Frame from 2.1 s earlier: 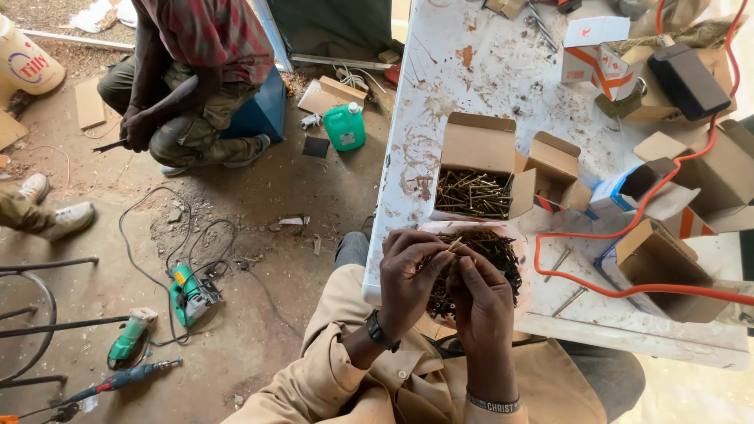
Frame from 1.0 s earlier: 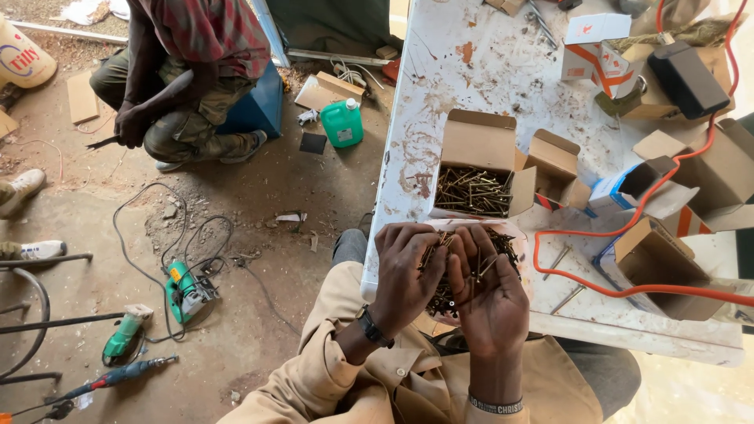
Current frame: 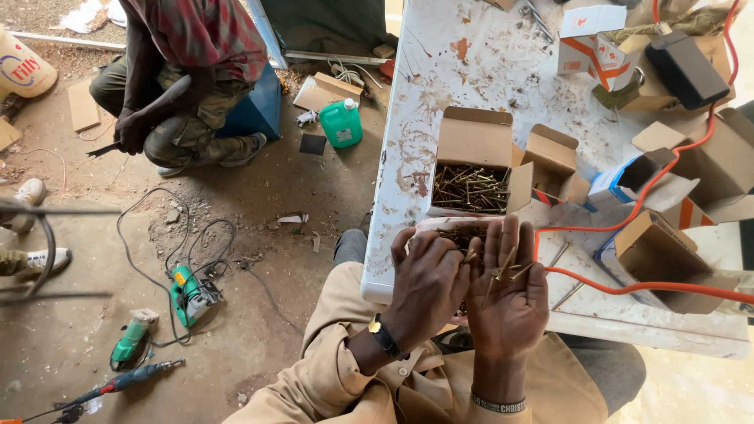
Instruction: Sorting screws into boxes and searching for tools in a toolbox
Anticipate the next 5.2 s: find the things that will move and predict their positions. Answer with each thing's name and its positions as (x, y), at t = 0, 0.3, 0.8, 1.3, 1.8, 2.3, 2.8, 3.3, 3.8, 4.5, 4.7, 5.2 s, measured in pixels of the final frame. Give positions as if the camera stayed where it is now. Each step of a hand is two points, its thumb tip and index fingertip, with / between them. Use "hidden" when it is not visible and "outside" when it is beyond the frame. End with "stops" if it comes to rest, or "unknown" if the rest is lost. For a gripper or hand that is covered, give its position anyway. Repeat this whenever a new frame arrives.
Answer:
handful of long brass screws: (509, 270) (520, 271) (482, 273) (481, 275) (490, 280) (507, 222) (470, 251) (462, 206) (456, 172) hidden hidden hidden
left hand: (466, 261)/(460, 268) (474, 263)/(472, 259) (479, 274)/(488, 269) (480, 265)/(477, 263) (458, 254)/(454, 251) (447, 267)/(448, 235) (462, 284)/(470, 275) (450, 273)/(448, 258) (426, 179)/(427, 170) (422, 187)/(410, 200) (422, 185)/(416, 196) (421, 184)/(419, 195)
right hand: (538, 266)/(528, 225) (547, 271)/(538, 232) (501, 264)/(484, 231) (498, 262)/(482, 230) (504, 272)/(499, 252) (537, 213)/(505, 182) (495, 241)/(456, 213) (478, 260)/(451, 250) (452, 174)/(449, 165) (480, 161)/(485, 158) (477, 187)/(484, 167) (471, 166)/(476, 160)

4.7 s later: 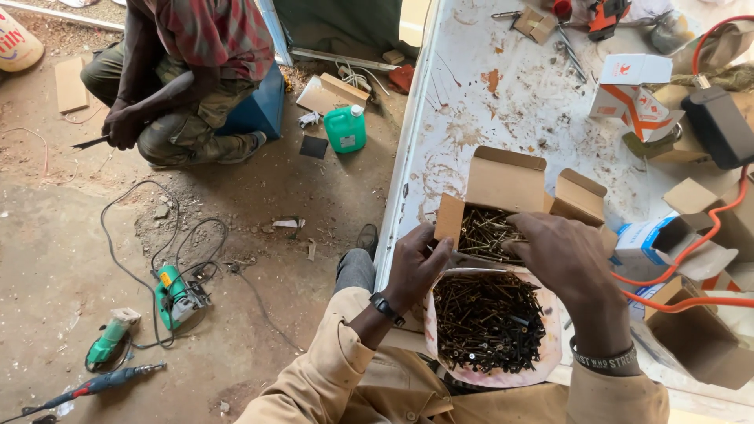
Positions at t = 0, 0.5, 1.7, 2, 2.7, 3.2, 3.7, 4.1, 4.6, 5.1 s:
white and orange cardboard box of brass screws: (495, 224) (494, 224) (494, 226) (495, 227) (497, 230) (498, 230) (494, 231) (498, 236) stops
left hand: (448, 240)/(441, 249) (446, 237)/(441, 245) (446, 237)/(439, 249) (446, 239)/(439, 248) (458, 241)/(453, 220) (462, 252)/(452, 223) (461, 250)/(452, 222) (464, 254)/(457, 222) (462, 257)/(458, 223) (471, 257)/(473, 216)
right hand: (506, 246)/(514, 223) (501, 223)/(506, 215) (509, 256)/(500, 235) (509, 251)/(493, 230) (493, 247)/(488, 222) (483, 234)/(478, 219) (494, 222)/(494, 214) (507, 229)/(487, 218) (599, 251)/(610, 228) (519, 256)/(520, 240)

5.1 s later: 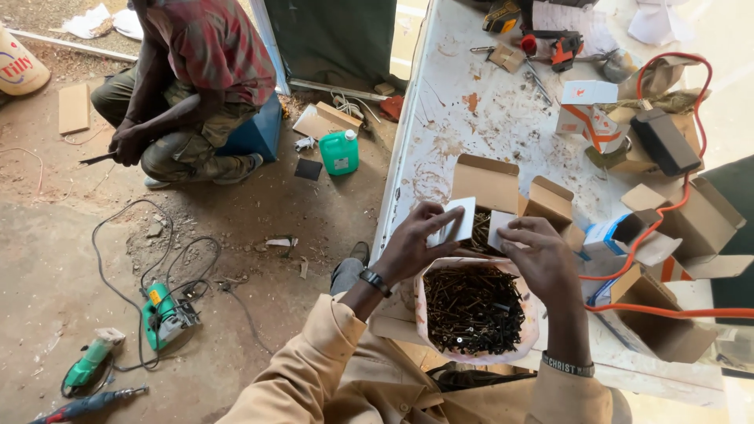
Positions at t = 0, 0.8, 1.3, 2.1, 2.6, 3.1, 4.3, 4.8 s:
white and orange cardboard box of brass screws: (481, 221) (483, 224) (495, 176) (514, 122) stops
large empty cardboard box: (695, 220) (695, 220) (695, 220) (695, 220) (720, 225) hidden (484, 217) (484, 217)
left hand: (459, 244)/(459, 206) (465, 255)/(475, 222) (471, 194)/(482, 163) (493, 157)/(488, 117) (413, 270)/(414, 241) (435, 298)/(440, 262) stops
right hand: (501, 242)/(501, 228) (496, 241)/(499, 231) (530, 390)/(513, 359) (677, 286)/(672, 280) (719, 266)/(699, 256) unknown

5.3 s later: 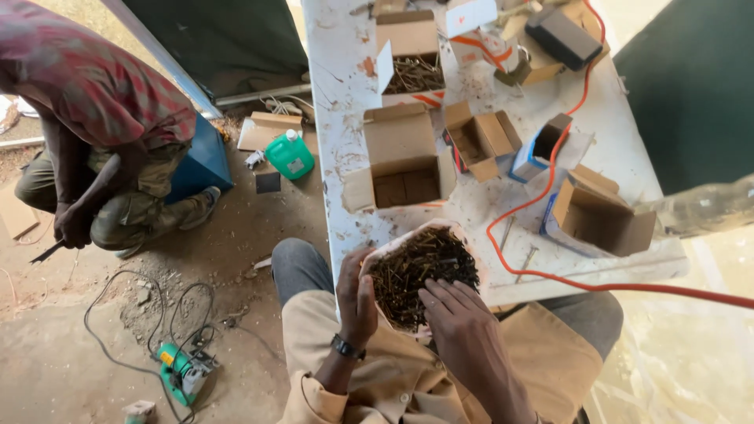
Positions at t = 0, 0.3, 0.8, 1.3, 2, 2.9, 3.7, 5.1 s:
pinkish-white plastic tub of mixed screws: (422, 279) (413, 280) (406, 282) (414, 274) (418, 270) (410, 277) (410, 272) (399, 263)
left hand: (365, 274)/(375, 251) (358, 276)/(372, 253) (358, 273)/(368, 251) (361, 269)/(371, 248) (366, 266)/(378, 245) (360, 270)/(371, 250) (363, 276)/(369, 257) (384, 269)/(386, 256)
right hand: (432, 311)/(420, 290) (454, 284)/(446, 257) (428, 276)/(428, 244) (431, 278)/(418, 263) (433, 275)/(423, 268) (415, 285)/(412, 276) (412, 282)/(408, 270) unknown

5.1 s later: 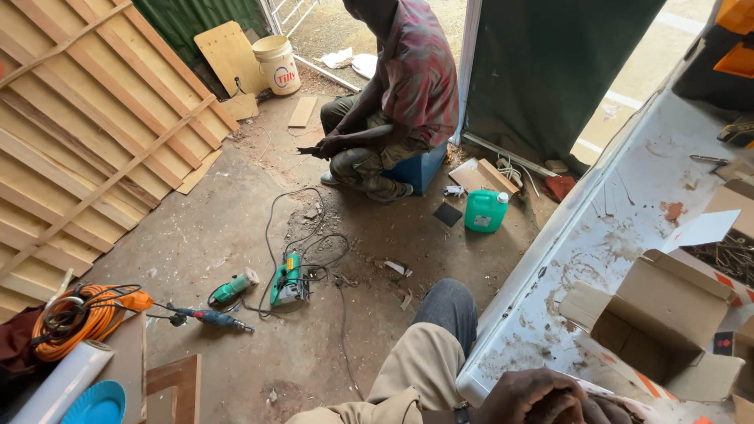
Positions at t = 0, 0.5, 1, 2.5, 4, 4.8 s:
pinkish-white plastic tub of mixed screws: (595, 410) (597, 401) (601, 423) outside stops
left hand: (569, 398)/(580, 388) (576, 403)/(580, 397) (573, 403)/(579, 395) (543, 368)/(554, 363) (563, 409)/(615, 409) (617, 416)/(630, 414)

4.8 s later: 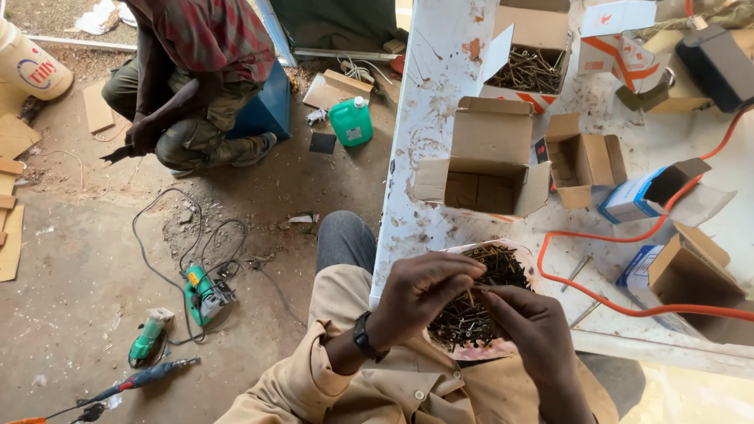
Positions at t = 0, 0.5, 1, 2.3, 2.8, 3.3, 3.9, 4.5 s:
small bunch of brass screws: (477, 286) hidden hidden (436, 265) (445, 258) (455, 250) (463, 266) (443, 270)
left hand: (469, 281)/(479, 271) (414, 249)/(431, 253) (426, 252)/(439, 255) (423, 247)/(434, 241) (429, 248)/(436, 245) (449, 263)/(454, 254) (463, 272)/(467, 258) (443, 258)/(448, 243)
right hand: (484, 298)/(475, 291) (448, 277)/(442, 278) (463, 284)/(467, 286) (439, 298)/(430, 290) (449, 309)/(441, 294) (482, 290)/(483, 283) (468, 273)/(474, 260) (487, 291)/(486, 276)

